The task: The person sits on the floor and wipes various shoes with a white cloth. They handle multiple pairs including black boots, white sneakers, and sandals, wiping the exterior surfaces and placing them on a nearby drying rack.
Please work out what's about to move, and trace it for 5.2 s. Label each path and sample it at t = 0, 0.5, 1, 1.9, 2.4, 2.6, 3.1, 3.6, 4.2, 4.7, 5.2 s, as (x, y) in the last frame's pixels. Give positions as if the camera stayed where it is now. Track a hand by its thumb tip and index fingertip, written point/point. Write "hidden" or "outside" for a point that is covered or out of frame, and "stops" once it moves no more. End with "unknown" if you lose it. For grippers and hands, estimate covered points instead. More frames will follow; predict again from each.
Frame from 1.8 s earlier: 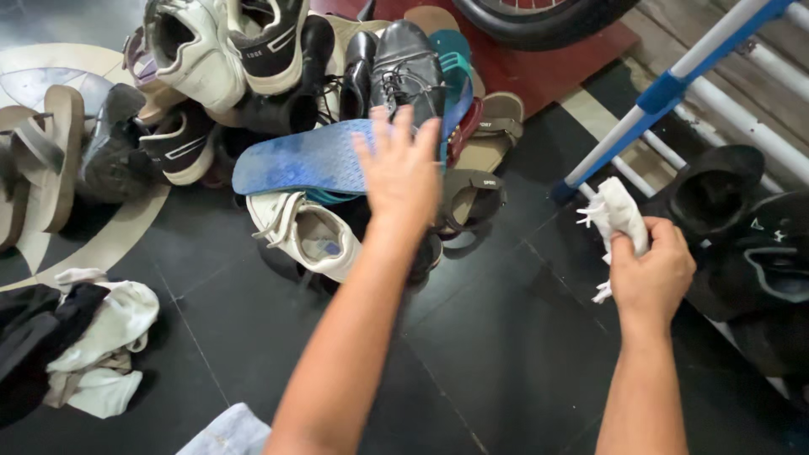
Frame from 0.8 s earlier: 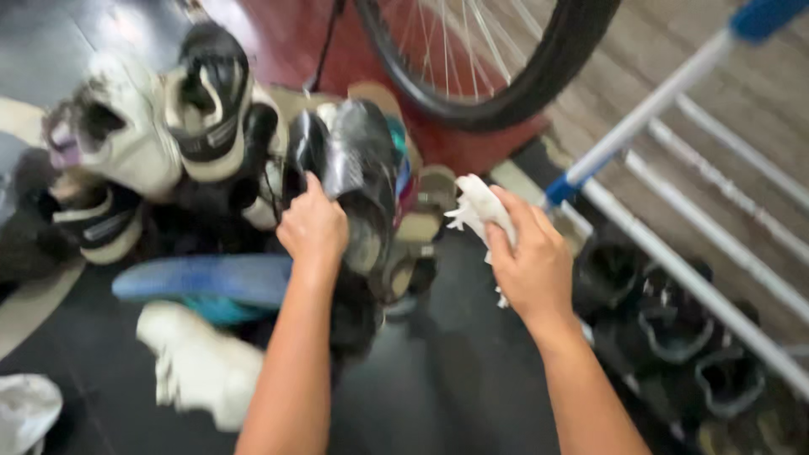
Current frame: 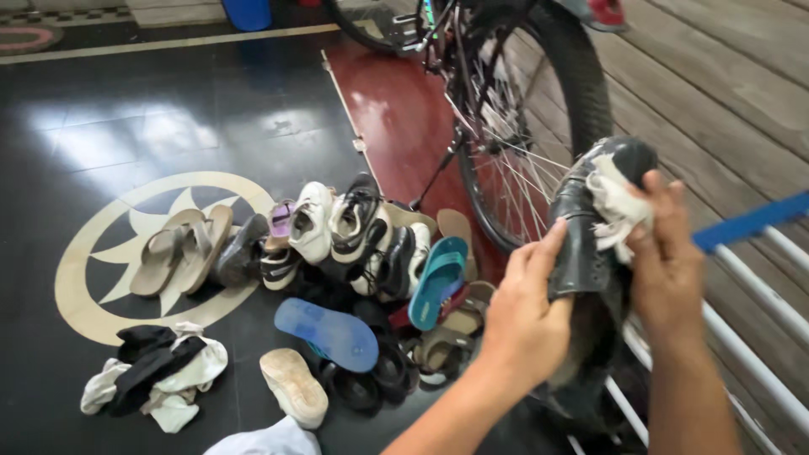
white cloth: (617, 205) (562, 123) (482, 84) outside outside outside outside (402, 64) (522, 12) (430, 56) (385, 82)
black leather lace-up shoe: (594, 259) (549, 166) (455, 142) (531, 98) (559, 104) (521, 96) (429, 121) (455, 166) (417, 144) (434, 153) (423, 163)
left hand: (562, 289)/(558, 225) (535, 203)/(525, 148) (438, 170)/(417, 121) (480, 130)/(477, 49) (511, 50)/(536, 72) (498, 109)/(515, 116) (412, 122)/(425, 115) (434, 153)/(449, 148) (368, 149)/(429, 174) (391, 141)/(438, 162) (398, 141)/(412, 142)
right hand: (633, 224)/(647, 182) (577, 133)/(584, 107) (491, 104)/(494, 81) (604, 14)/outside (575, 28)/outside outside (414, 24)/outside (419, 67)/(403, 54) (528, 37)/outside (456, 97)/(434, 62) (427, 108)/(394, 78)

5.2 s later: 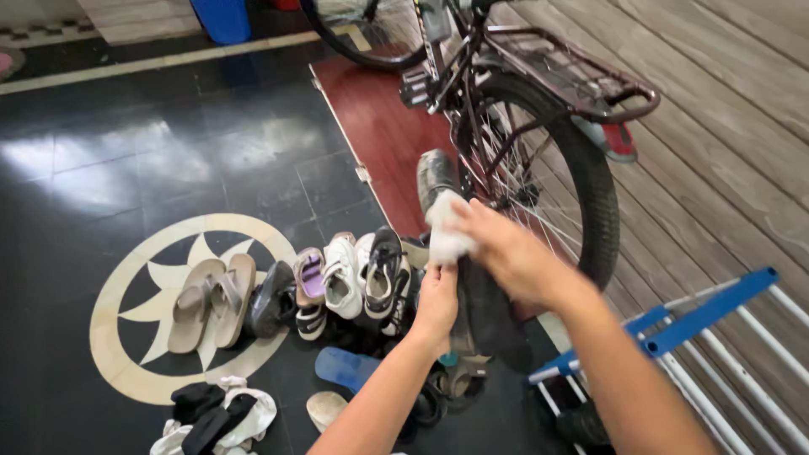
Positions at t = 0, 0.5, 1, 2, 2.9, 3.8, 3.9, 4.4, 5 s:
white cloth: (447, 227) (474, 214) (480, 232) (539, 279) (591, 211) (512, 277) (518, 242) (481, 254) (518, 241)
black leather lace-up shoe: (470, 272) (476, 234) (460, 218) (499, 279) (554, 327) (526, 263) (533, 283) (490, 244) (529, 298)
left hand: (449, 256)/(452, 238) (472, 237)/(465, 216) (450, 236)/(447, 225) (475, 283)/(508, 297) (527, 306)/(545, 295) (519, 280)/(517, 252) (514, 275)/(510, 246) (497, 275)/(495, 256) (494, 278)/(519, 262)
right hand: (486, 251)/(458, 229) (488, 246)/(469, 222) (492, 264)/(478, 237) (553, 318)/(534, 288) (599, 244)/(588, 215) (537, 300)/(504, 278) (535, 265)/(514, 234) (492, 275)/(465, 259) (547, 263)/(514, 244)

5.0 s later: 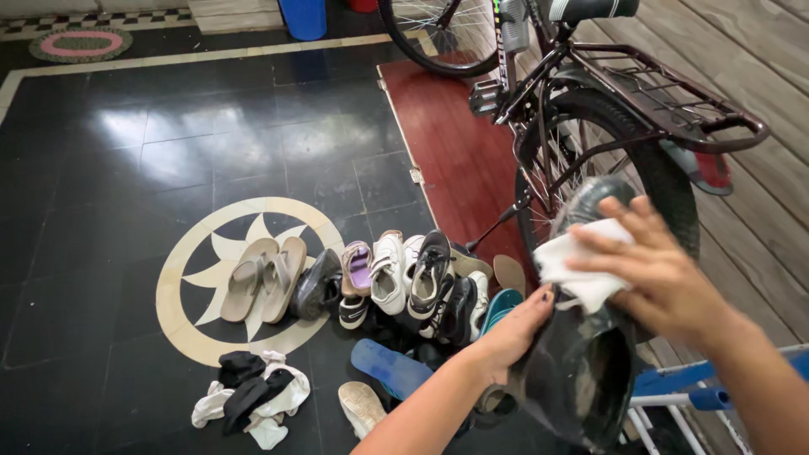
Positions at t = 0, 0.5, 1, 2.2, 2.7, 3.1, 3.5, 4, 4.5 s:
white cloth: (584, 262) (618, 229) (616, 265) (691, 223) (605, 304) (587, 296) (575, 283) outside outside
black leather lace-up shoe: (584, 322) (584, 321) (543, 281) (620, 316) (566, 303) (564, 302) (569, 335) (592, 448) outside
left hand: (550, 296)/(576, 284) (553, 309)/(592, 331) (514, 270)/(518, 259) (586, 307)/(628, 328) (542, 296)/(577, 310) (537, 298)/(568, 311) (538, 329)/(565, 346) (560, 435)/(586, 432) outside
right hand: (612, 289)/(580, 264) (627, 259)/(613, 224) (625, 279)/(611, 251) (695, 247)/(696, 213) (614, 323)/(610, 291) (592, 308)/(588, 283) (557, 321)/(551, 298) outside/(626, 454) outside

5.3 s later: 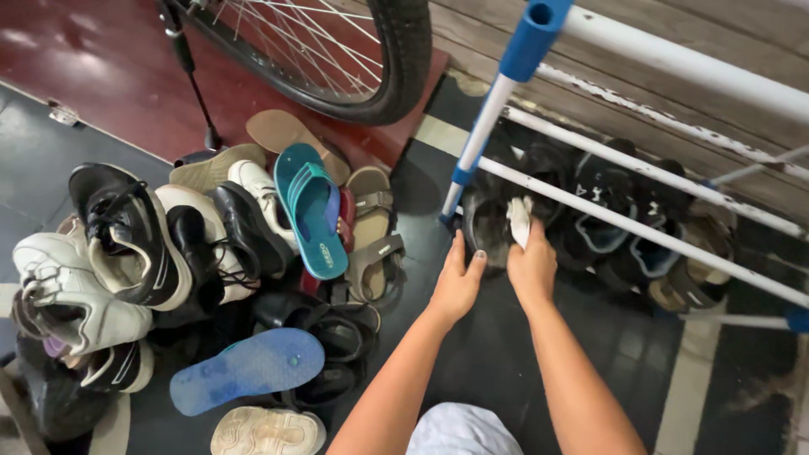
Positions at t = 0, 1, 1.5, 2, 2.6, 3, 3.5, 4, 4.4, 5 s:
white cloth: (520, 220) (351, 245) (336, 254) (307, 273) outside (152, 339) (203, 440) (387, 353) outside (447, 412)
black leather lace-up shoe: (489, 221) (506, 205) stops
black sneaker with white sole: (130, 236) (130, 236) (194, 246) (191, 262) (83, 433) (80, 437) outside outside outside (330, 388)
left hand: (483, 254)/(455, 229) (206, 292)/(167, 268) (250, 332)/(237, 316) (251, 362)/(249, 313) outside/(125, 374) outside/(83, 396) outside/(99, 426) outside/(118, 453) (208, 446)/(239, 389) (279, 396)/(327, 348)
right hand: (521, 245)/(528, 214) (370, 259)/(356, 235) (249, 279)/(259, 235) (271, 309)/(285, 258) outside (234, 354)/(108, 348) (203, 454)/(42, 335) (410, 311)/(334, 268) outside (489, 385)/(403, 380)

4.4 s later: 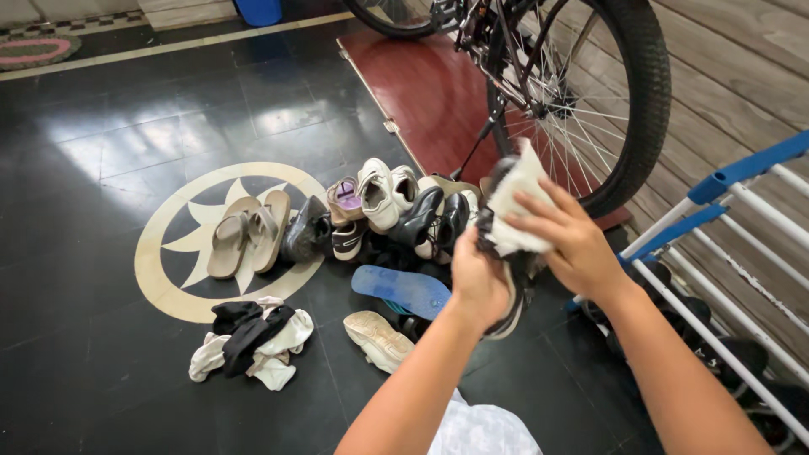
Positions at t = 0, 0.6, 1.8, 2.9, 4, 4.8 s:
white cloth: (521, 200) (577, 265) (585, 315) (529, 252) (543, 260) (607, 209)
black sneaker with white sole: (503, 246) (528, 236) (553, 246) (513, 205) (564, 265) (544, 236)
left hand: (475, 224)/(505, 208) (495, 236)/(531, 226) (508, 233)/(547, 227) (475, 211)/(514, 203) (603, 288)/(609, 274) (580, 251)/(574, 237)
right hand: (546, 249)/(511, 220) (601, 268)/(574, 232) (618, 313)/(604, 286) (546, 268)/(523, 232) (565, 261)/(537, 245) (622, 225)/(594, 203)

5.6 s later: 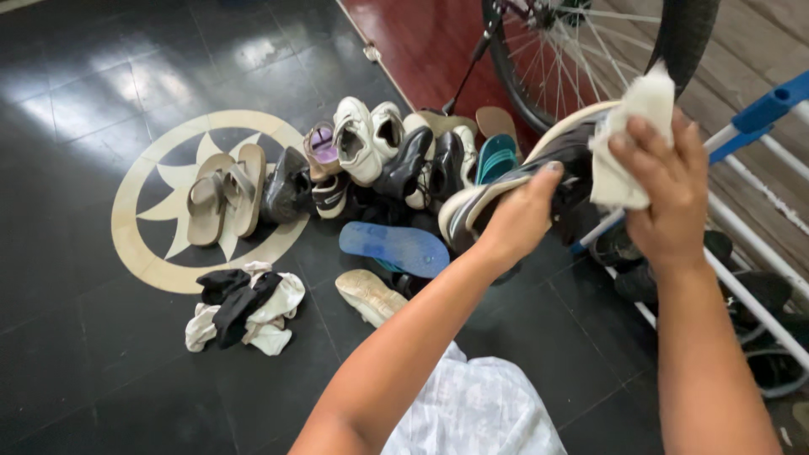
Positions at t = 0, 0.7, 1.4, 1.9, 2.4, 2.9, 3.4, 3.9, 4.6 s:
white cloth: (631, 142) (577, 262) (568, 263) (598, 225) (680, 226) (666, 188) (605, 185) (626, 191) (631, 161)
black sneaker with white sole: (550, 174) (490, 169) (537, 167) (565, 177) (631, 218) (607, 196) (591, 255) (593, 215) (594, 210)
left hand: (546, 171)/(557, 182) (442, 146)/(487, 132) (482, 164)/(530, 148) (520, 173)/(558, 160) (616, 291)/(628, 281) (637, 214)/(620, 198) (596, 192)/(616, 204) (584, 162)/(610, 177) (582, 139)/(634, 165)
right hand: (620, 176)/(613, 149) (609, 255)/(573, 227) (579, 281)/(558, 249) (568, 263)/(602, 213) (668, 250)/(677, 224) (666, 215)/(675, 188) (607, 195)/(617, 179) (621, 209)/(624, 173) (621, 157)/(634, 146)

